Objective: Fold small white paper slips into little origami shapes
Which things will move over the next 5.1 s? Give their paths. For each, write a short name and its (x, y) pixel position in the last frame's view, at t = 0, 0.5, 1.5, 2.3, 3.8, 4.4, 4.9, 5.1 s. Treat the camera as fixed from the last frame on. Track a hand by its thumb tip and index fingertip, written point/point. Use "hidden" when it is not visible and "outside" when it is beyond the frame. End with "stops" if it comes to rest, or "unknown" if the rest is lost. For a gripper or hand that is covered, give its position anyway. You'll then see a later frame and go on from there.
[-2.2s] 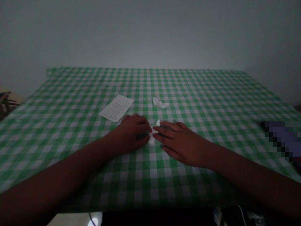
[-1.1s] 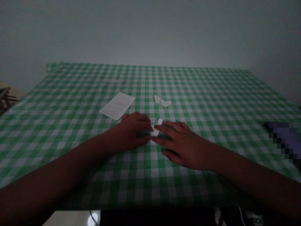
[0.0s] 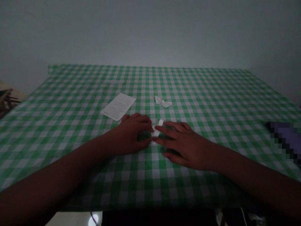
right hand: (166, 153)/(153, 140) (168, 146)/(155, 133) (170, 140)/(158, 129) (171, 141)/(158, 126) (168, 140)/(157, 129) (169, 142)/(157, 129) stops

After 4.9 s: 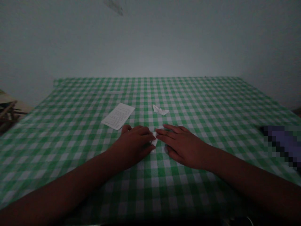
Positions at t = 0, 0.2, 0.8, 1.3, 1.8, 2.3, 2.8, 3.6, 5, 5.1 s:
right hand: (168, 149)/(156, 137) (169, 150)/(156, 138) (169, 147)/(156, 143) (171, 137)/(159, 133) (169, 136)/(159, 131) (168, 137)/(159, 129) (165, 148)/(155, 140) (163, 151)/(154, 141) (157, 169)/(150, 148) (157, 167)/(150, 148)

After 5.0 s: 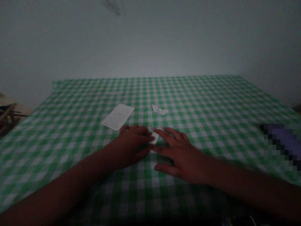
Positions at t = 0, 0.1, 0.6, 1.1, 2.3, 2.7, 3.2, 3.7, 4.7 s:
small folded white paper slip: (154, 138) (154, 138) (154, 140) (154, 138) (154, 138) (154, 137) (155, 138) (158, 143) (158, 144)
left hand: (149, 149)/(156, 143) (149, 148)/(156, 141) (149, 149)/(156, 143) (148, 149)/(156, 141) (147, 148)/(155, 144) (150, 148)/(154, 145) (152, 149)/(155, 145) (152, 153)/(158, 150) (152, 154)/(157, 150)
right hand: (157, 169)/(150, 148) (157, 167)/(150, 148) (160, 162)/(152, 151) (161, 155)/(154, 148) (166, 132)/(162, 130) (161, 149)/(155, 145) (162, 138)/(159, 134) (162, 142)/(162, 135) (164, 135)/(168, 131)

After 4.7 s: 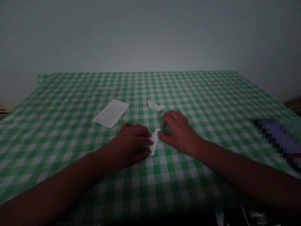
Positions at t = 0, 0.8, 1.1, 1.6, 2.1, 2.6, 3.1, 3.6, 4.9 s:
left hand: (147, 151)/(153, 147) (148, 151)/(153, 147) (147, 151)/(152, 147) (148, 148)/(153, 148) (148, 148)/(153, 148) (150, 152)/(152, 143) (149, 152)/(154, 136) (148, 151)/(155, 136) (145, 140)/(151, 128)
right hand: (160, 132)/(164, 127) (158, 137)/(162, 133) (160, 128)/(165, 125) (154, 154)/(156, 157) (154, 155)/(155, 157) (159, 142)/(155, 125) (159, 142)/(155, 129) (164, 134)/(161, 134) (157, 168)/(155, 116)

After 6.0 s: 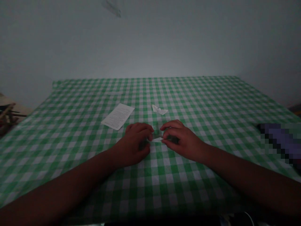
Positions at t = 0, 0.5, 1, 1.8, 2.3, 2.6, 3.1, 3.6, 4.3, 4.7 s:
left hand: (147, 146)/(152, 142) (149, 143)/(151, 139) (151, 142)/(152, 143) (151, 147)/(153, 145) (151, 145)/(154, 143) (152, 144)/(155, 143) (153, 142)/(157, 143) (153, 140)/(158, 138) (152, 139)/(157, 134) (151, 139)/(156, 137)

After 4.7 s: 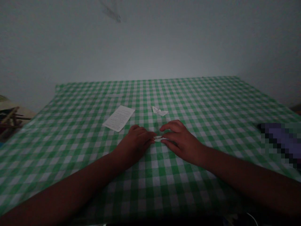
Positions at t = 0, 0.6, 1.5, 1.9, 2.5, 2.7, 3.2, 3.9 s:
small folded white paper slip: (158, 139) (159, 136) (157, 135) (157, 137) (157, 136) (157, 136) (157, 136) (155, 133)
left hand: (152, 140)/(156, 139) (148, 139)/(152, 139) (148, 139)/(152, 138) (149, 140)/(152, 138) (150, 140)/(151, 139) (150, 139)/(150, 138) (150, 139)/(151, 138) (147, 135)/(151, 133)
right hand: (163, 141)/(160, 142) (169, 135)/(166, 136) (167, 137)/(165, 140) (165, 137)/(165, 138) (166, 138)/(165, 138) (166, 137)/(164, 138) (168, 137)/(166, 140) (164, 137)/(159, 138)

